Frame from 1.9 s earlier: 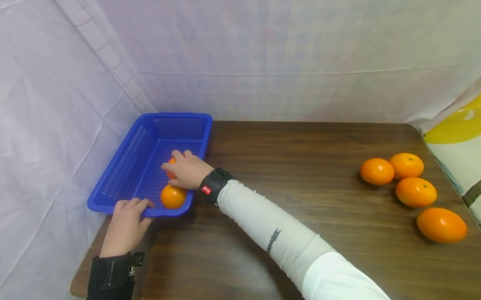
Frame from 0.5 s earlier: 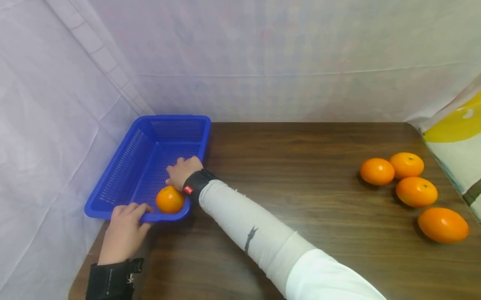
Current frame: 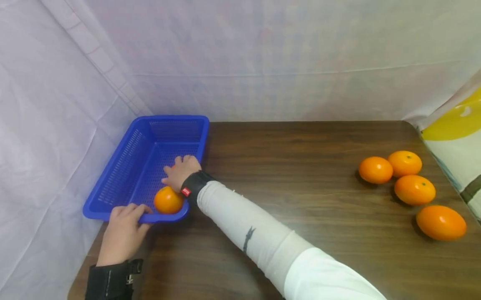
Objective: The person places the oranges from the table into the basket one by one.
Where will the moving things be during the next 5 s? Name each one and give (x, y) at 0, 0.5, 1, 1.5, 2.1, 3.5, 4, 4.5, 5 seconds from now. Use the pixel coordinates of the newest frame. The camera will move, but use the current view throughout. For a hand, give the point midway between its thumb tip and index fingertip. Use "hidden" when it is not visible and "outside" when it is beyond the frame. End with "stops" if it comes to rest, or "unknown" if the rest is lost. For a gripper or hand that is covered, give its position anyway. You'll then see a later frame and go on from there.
right hand: (162, 175) (159, 168) (158, 170) (169, 172) (209, 170) (254, 171) (272, 171) (290, 170) (308, 169)

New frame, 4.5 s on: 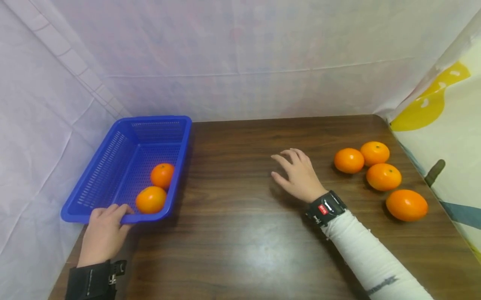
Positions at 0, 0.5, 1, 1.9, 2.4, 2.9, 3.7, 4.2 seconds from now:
right hand: (270, 165) (287, 163) (303, 161) (326, 155) (331, 153) (331, 151) (331, 152) (332, 155)

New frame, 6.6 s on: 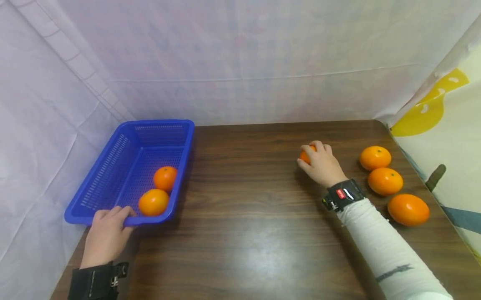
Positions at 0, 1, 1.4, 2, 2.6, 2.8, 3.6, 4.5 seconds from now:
small glossy orange: (313, 156) (293, 157) (285, 157) (276, 157) (267, 156) (264, 156) (248, 154) (225, 155)
right hand: (297, 154) (278, 156) (271, 157) (261, 156) (253, 155) (250, 155) (234, 154) (212, 155)

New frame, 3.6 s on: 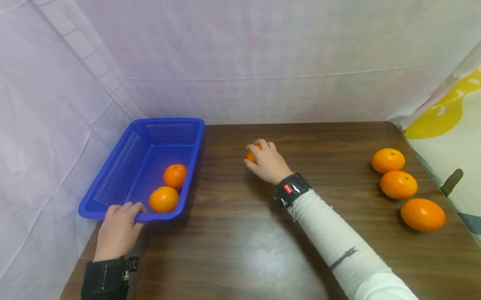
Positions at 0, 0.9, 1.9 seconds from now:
small glossy orange: (257, 154) (234, 154) (212, 150)
right hand: (243, 154) (221, 154) (199, 151)

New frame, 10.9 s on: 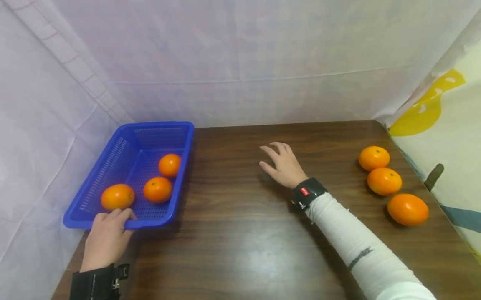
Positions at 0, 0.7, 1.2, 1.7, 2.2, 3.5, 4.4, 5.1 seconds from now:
right hand: (258, 155) (278, 153) (296, 151) (315, 149) (332, 148) (355, 145) (359, 153) (358, 153)

